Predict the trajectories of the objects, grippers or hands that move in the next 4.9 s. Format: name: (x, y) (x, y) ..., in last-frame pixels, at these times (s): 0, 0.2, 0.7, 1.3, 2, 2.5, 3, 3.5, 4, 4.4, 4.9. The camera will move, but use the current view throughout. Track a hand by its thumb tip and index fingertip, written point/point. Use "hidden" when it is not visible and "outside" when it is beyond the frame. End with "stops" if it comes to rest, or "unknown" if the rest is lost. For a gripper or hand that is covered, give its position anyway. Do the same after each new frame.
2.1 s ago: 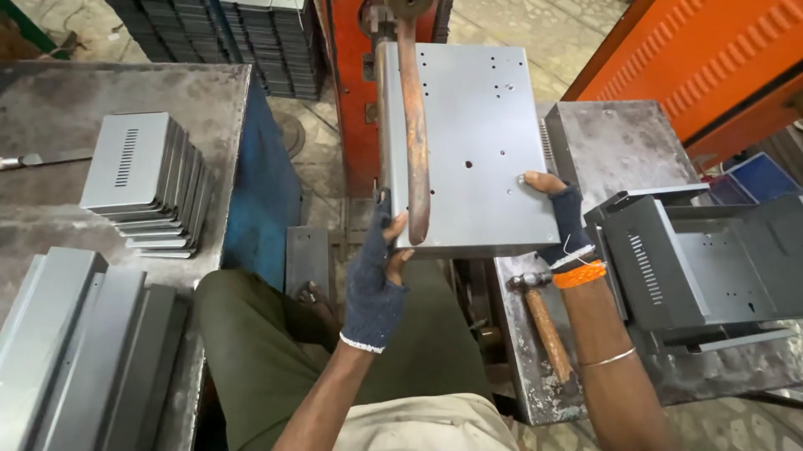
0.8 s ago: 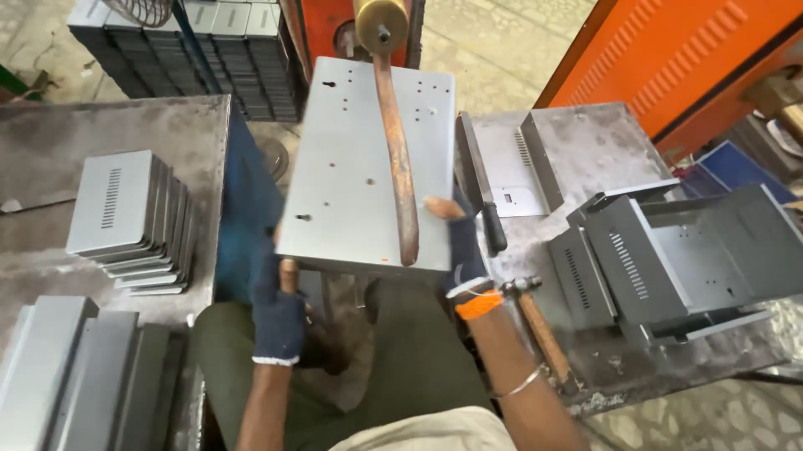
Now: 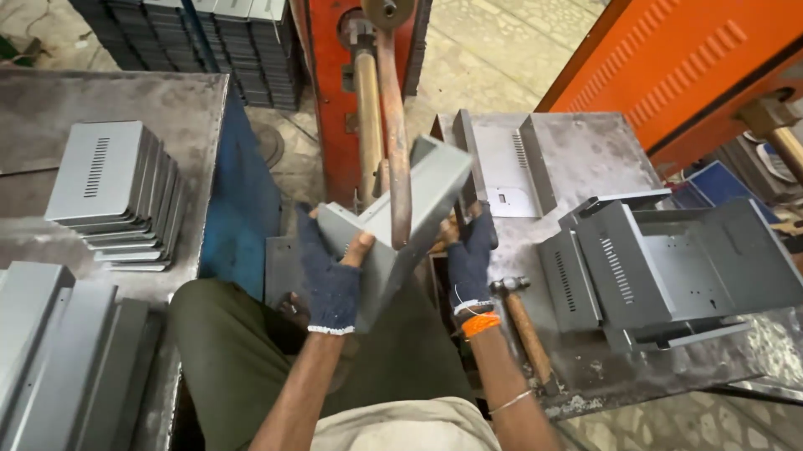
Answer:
grey sheet-metal chassis: (395, 225) (400, 255) (462, 214) (468, 215) (459, 206) (460, 219) (377, 325) (464, 296) (464, 287) (464, 282) (365, 301)
ball-peen hammer with wooden handle: (523, 326) (523, 326) (523, 326) (523, 326) (523, 326) (523, 326) (528, 346) (533, 367) (539, 391) (444, 441) (524, 319)
left hand: (374, 219)/(319, 198) (385, 224)/(344, 195) (392, 251)/(366, 193) (388, 263)/(365, 202) (384, 244)/(362, 189) (337, 236)/(371, 203) (278, 272)/(309, 253) (366, 279)/(374, 300) (376, 289)/(388, 306) (378, 292)/(393, 312) (364, 266)/(360, 295)
right hand: (443, 223)/(470, 202) (421, 206)/(412, 195) (430, 186)/(447, 205) (427, 194)/(454, 218) (427, 177)/(438, 187) (421, 190)/(440, 214) (462, 271)/(460, 309) (500, 312)/(507, 321) (542, 359)/(543, 343) (405, 432)/(435, 375) (512, 319)/(522, 293)

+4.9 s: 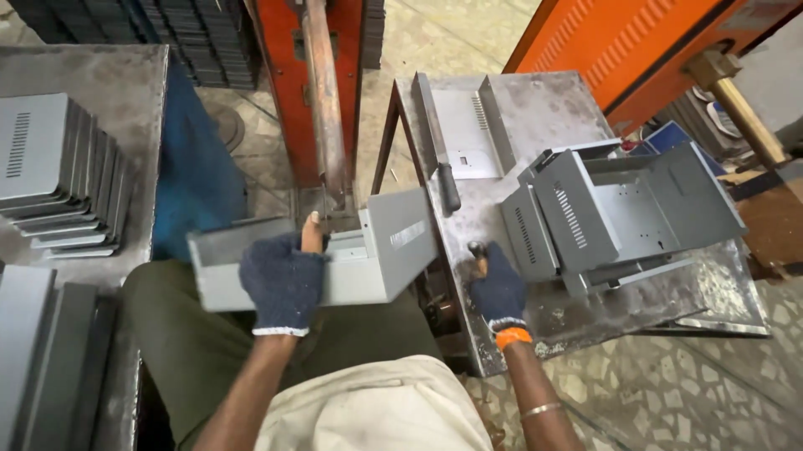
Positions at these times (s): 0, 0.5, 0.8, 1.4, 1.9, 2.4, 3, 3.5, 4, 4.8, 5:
grey sheet-metal chassis: (320, 257) (245, 178) (230, 157) (231, 152) (229, 151) (234, 157) (255, 147) (263, 153) (243, 243) (275, 268) (281, 265)
ball-peen hammer with wooden handle: (487, 276) (485, 268) (485, 268) (485, 268) (485, 268) (485, 268) (485, 268) (485, 268) (481, 260) (457, 310) (471, 269)
left hand: (317, 221)/(315, 252) (312, 148)/(299, 167) (304, 148)/(294, 151) (308, 135)/(293, 149) (308, 139)/(295, 150) (307, 151)/(297, 150) (317, 141)/(303, 137) (321, 147)/(303, 147) (301, 195)/(292, 220) (321, 212)/(302, 237) (328, 214)/(307, 235)
right hand: (477, 277)/(486, 253) (362, 211)/(375, 143) (346, 201)/(361, 135) (342, 199)/(359, 136) (343, 202)/(360, 141) (359, 196)/(367, 139) (369, 179)/(373, 155) (375, 186)/(377, 167) (473, 259)/(485, 249) (437, 301)/(432, 295) (465, 273)/(474, 245)

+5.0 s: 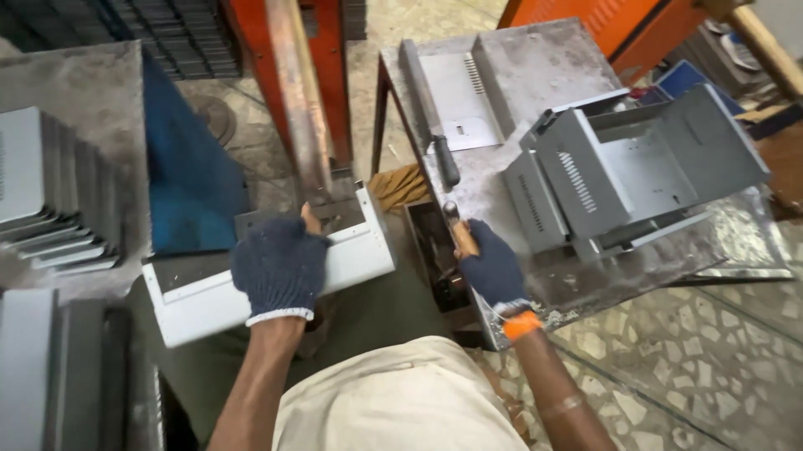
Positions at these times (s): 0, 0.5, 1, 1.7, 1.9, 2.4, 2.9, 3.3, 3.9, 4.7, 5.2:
grey sheet-metal chassis: (270, 269) (363, 295) (696, 114) (697, 136) (552, 126) stops
ball-peen hammer with wooden handle: (468, 248) (477, 245) (484, 242) stops
grey sheet-metal chassis: hidden hidden hidden hidden hidden outside outside outside (141, 161) (130, 129) hidden
grey vented end plate: (6, 163) (6, 163) (6, 163) (6, 163) (6, 163) (6, 163) (6, 163) (6, 163) outside (34, 185) (185, 232)
left hand: (308, 213)/(291, 237) (417, 240)/(398, 274) (618, 318)/(664, 289) (517, 255)/(517, 248) (406, 232)/(394, 232) outside outside outside (86, 190)/(19, 163) (38, 210)/(75, 200) (184, 229)/(222, 203)
right hand: (461, 255)/(468, 224) (491, 213)/(453, 200) outside (681, 160)/(689, 151) (448, 210)/(448, 213) (189, 273)/(180, 264) (28, 320)/outside (120, 245)/(122, 169) (182, 204)/(237, 154) (174, 189)/(235, 145) (308, 109)/(388, 49)

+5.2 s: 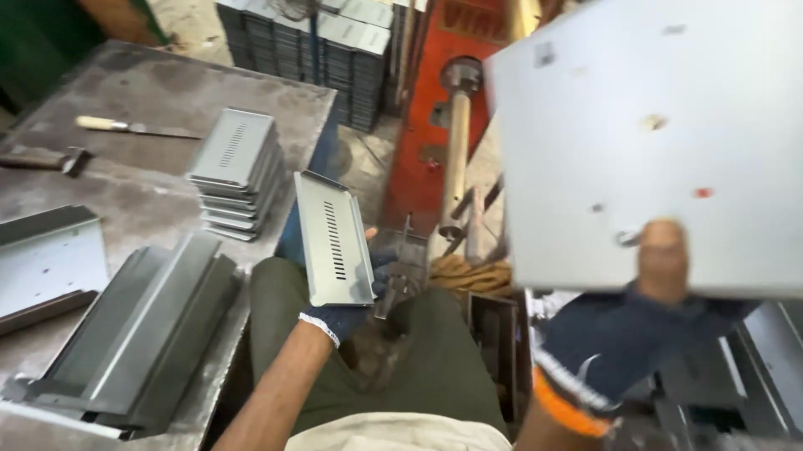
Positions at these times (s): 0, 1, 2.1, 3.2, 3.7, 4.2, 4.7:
grey sheet-metal chassis: (652, 150) (537, 264) (550, 212) (557, 206) (527, 232) (554, 218) (549, 214)
grey vented end plate: (335, 241) (427, 282) (455, 227) (453, 226) (495, 310) (517, 305) (512, 299)
left hand: (335, 238)/(371, 231) (414, 275)/(434, 293) (489, 306)/(439, 206) (470, 292)/(448, 207) (439, 252)/(459, 226) (468, 245)/(485, 236) (463, 254)/(470, 235)
right hand: (584, 224)/(650, 207) (523, 317)/(506, 302) (545, 254)/(540, 242) (536, 261)/(532, 251) (577, 272)/(568, 271) (587, 267)/(585, 265) (586, 264)/(579, 269)

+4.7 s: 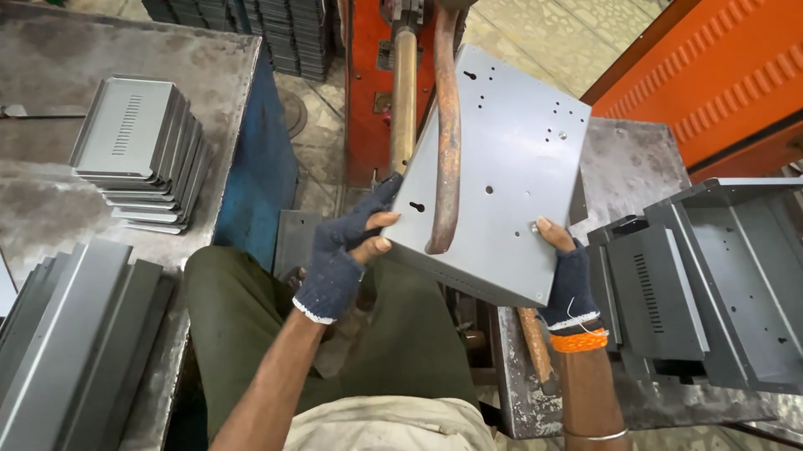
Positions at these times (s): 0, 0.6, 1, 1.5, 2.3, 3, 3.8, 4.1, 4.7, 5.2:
grey sheet-metal chassis: (492, 173) (499, 176) (502, 172) (495, 157) (477, 150) (434, 154) (467, 168) (448, 207) (445, 234) (515, 223)
grey vented end plate: (459, 276) (464, 279) (465, 281) (480, 264) (465, 259) (414, 260) (435, 264) (386, 257) (385, 249) (409, 241)
left hand: (396, 237)/(401, 214) (402, 229)/(406, 209) (397, 240)/(400, 223) (424, 243)/(418, 211) (411, 251)/(379, 192) (349, 241)/(341, 201) (402, 243)/(354, 188) (412, 267)/(391, 210) (408, 235)/(389, 184) (429, 256)/(412, 183)
right hand: (539, 220)/(533, 225) (543, 223)/(539, 225) (547, 223)/(543, 225) (553, 192)/(545, 194) (544, 202)/(524, 190) (480, 184)/(477, 186) (518, 230)/(487, 213) (467, 259)/(473, 241) (440, 203)/(444, 213) (476, 198)/(499, 224)

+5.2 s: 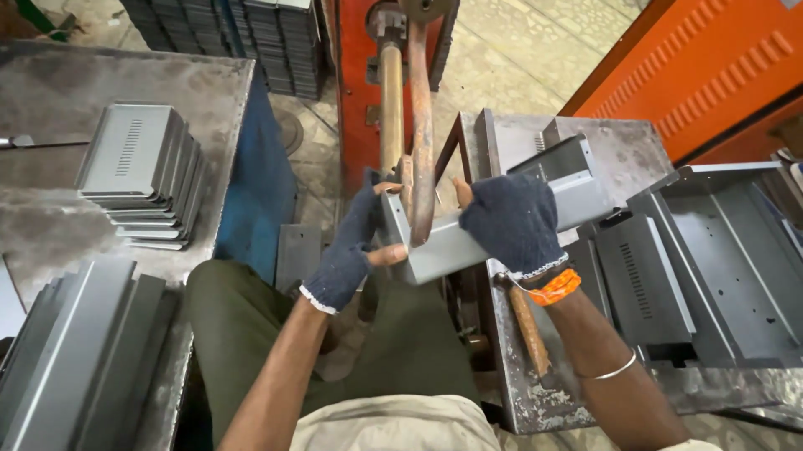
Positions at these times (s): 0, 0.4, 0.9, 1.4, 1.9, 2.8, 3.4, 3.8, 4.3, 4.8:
ball-peen hammer with wooden handle: (528, 326) (528, 326) (528, 326) (528, 326) (528, 326) (507, 408) outside (470, 442) (496, 432) (521, 434)
grey sheet-metal chassis: (496, 215) (504, 214) (501, 226) (492, 199) (495, 221) (476, 297) (482, 289) (472, 288) (466, 286) (386, 319)
grey vented end plate: (394, 238) (399, 245) (395, 257) (390, 228) (395, 247) (482, 288) (487, 277) (480, 270) (474, 271) (463, 305)
left hand: (413, 251)/(395, 182) (417, 257)/(400, 192) (415, 270)/(396, 205) (405, 234)/(390, 177) (378, 197)/(406, 192) (383, 284)/(395, 296) (399, 298)/(410, 314) (399, 304)/(407, 300) (388, 298)/(401, 333) (371, 288)/(370, 317)
right hand: (458, 194)/(481, 218) (463, 195)/(481, 215) (457, 199)/(483, 233) (446, 182)/(464, 192) (452, 200)/(473, 212) (539, 321)/(543, 307) (461, 427)/(479, 405) (446, 432)/(460, 408) (465, 414)/(471, 405) (478, 409)/(466, 387)

